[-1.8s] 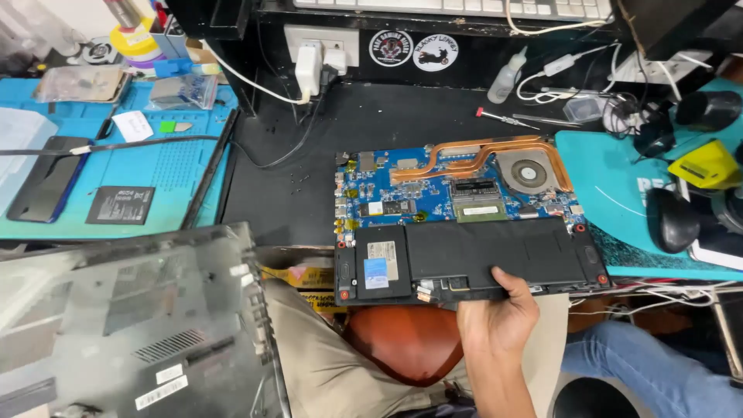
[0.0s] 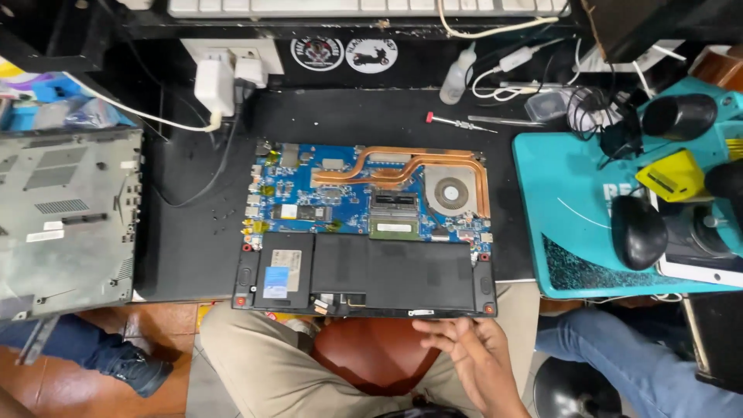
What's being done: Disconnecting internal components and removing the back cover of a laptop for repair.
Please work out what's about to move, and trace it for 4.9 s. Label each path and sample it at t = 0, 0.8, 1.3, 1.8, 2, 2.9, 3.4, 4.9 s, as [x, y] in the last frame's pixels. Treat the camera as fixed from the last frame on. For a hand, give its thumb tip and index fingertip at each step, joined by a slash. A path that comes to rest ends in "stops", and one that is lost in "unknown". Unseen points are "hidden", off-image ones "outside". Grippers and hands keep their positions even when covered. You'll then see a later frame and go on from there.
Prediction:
open laptop with blue motherboard: [369, 228] [379, 230] [379, 231] [379, 228] [371, 253] [366, 246] [376, 238] [381, 245]
right hand: [460, 315]/[443, 331] [483, 304]/[489, 339] [516, 304]/[512, 295] [513, 289]/[516, 314] [512, 305]/[501, 317] [512, 301]/[523, 290] [501, 251]/[495, 242] [505, 251]/[496, 244]

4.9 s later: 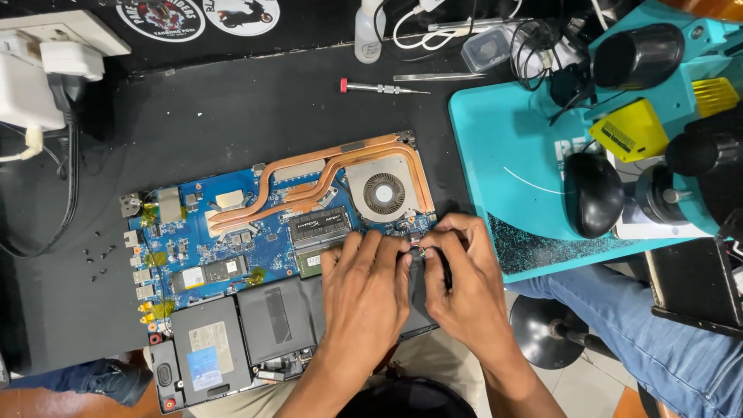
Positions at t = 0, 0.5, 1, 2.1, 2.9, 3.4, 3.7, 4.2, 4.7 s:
left hand: [405, 255]/[403, 249] [401, 255]/[405, 252] [400, 259]/[404, 254] [404, 263]/[402, 259] [403, 263]/[401, 254] [406, 267]/[405, 258] [405, 267]/[402, 257] [408, 270]/[406, 255] [409, 276]/[403, 256]
right hand: [434, 250]/[425, 242] [440, 255]/[424, 245] [437, 255]/[424, 244] [438, 259]/[418, 251] [439, 265]/[418, 253] [434, 264]/[411, 255] [433, 265]/[412, 256] [434, 282]/[421, 245] [431, 293]/[417, 251]

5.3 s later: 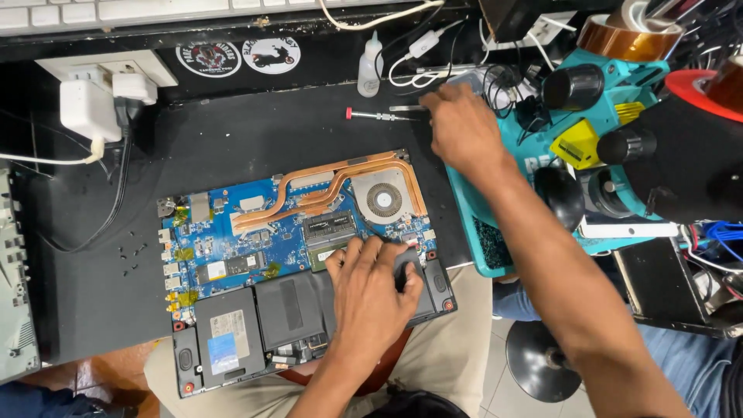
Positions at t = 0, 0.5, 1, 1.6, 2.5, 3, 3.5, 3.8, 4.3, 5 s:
thin metal tweezers: [424, 107] [438, 152] [457, 215] [451, 207] hidden hidden [420, 107] stops
left hand: [407, 272]/[403, 254] [407, 269]/[402, 251] [411, 264]/[407, 250] [410, 265]/[406, 250] [414, 273]/[409, 256] [426, 331]/[408, 287] [370, 408]/[357, 391] [270, 417]/[253, 397] [232, 371]/[190, 354] [288, 381]/[249, 349]
right hand: [443, 130]/[427, 107] [451, 137]/[434, 133] [455, 222]/[451, 219] [445, 215]/[441, 216] [424, 243]/[419, 241] [434, 257]/[434, 246] [425, 109]/[417, 101] [408, 204]/[407, 180] [431, 247]/[433, 248] [372, 356]/[357, 298]

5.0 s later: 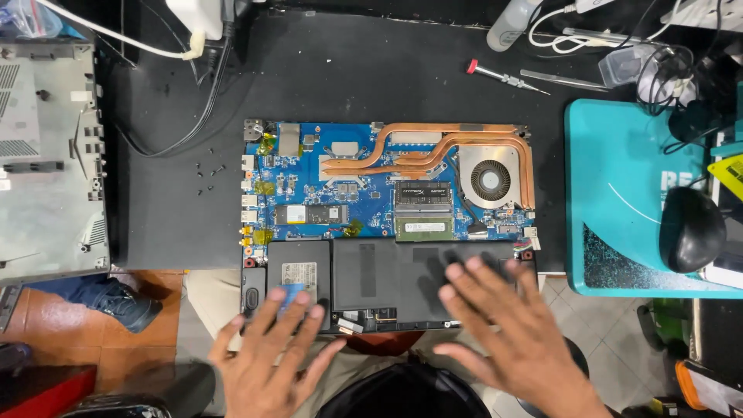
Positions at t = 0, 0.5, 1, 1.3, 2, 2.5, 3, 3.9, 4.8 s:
open laptop with blue motherboard: [389, 225] [388, 228] [387, 228] [386, 228] [389, 225] [390, 225] [397, 223] [370, 238] [375, 243]
left hand: [343, 345]/[316, 306] [356, 324]/[372, 295] [329, 331]/[329, 307] [314, 334]/[305, 309] [278, 309]/[249, 293] [238, 279]/[231, 270] [256, 290]/[264, 277] [252, 316]/[253, 291] [256, 319]/[261, 287]
right hand: [436, 344]/[446, 286] [447, 317]/[420, 293] [463, 328]/[463, 299] [465, 334]/[475, 303] [528, 288]/[546, 265] [553, 262]/[566, 250] [542, 286]/[549, 288] [514, 311]/[498, 295] [515, 313]/[502, 296]

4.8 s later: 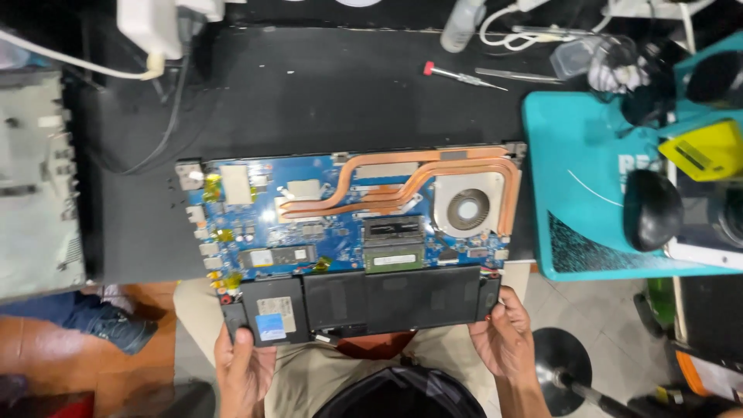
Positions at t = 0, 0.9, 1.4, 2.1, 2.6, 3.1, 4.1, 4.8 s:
open laptop with blue motherboard: [358, 246] [372, 239] [342, 254] [349, 280] [383, 285] [405, 292] [412, 283] [409, 270]
right hand: [498, 306]/[485, 289] [502, 302]/[488, 288] [492, 312]/[476, 296] [474, 314]/[473, 308] [478, 305]/[478, 305] [487, 304]/[483, 272] [488, 303]/[486, 293] [489, 304]/[486, 296]

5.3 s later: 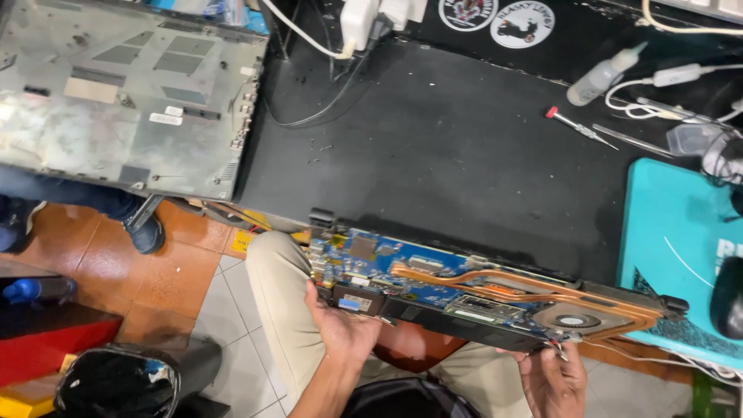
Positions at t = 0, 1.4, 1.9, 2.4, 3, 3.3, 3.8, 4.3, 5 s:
open laptop with blue motherboard: [464, 294] [387, 288] [397, 278] [392, 286] [388, 285] [383, 288] [409, 317] [403, 336] [409, 339]
left hand: [312, 279]/[343, 259] [311, 280]/[342, 263] [317, 277]/[342, 259] [316, 276]/[345, 255] [312, 275]/[344, 255] [306, 276]/[336, 265] [403, 276]/[465, 301] [320, 273]/[313, 293] [318, 282]/[326, 291]
right hand: [547, 345]/[542, 329] [544, 368]/[535, 339] [541, 364]/[540, 334] [538, 367]/[537, 336] [542, 369]/[539, 339] [540, 368]/[535, 345] [539, 371]/[533, 350] [588, 405]/[550, 345] [573, 397]/[545, 345]

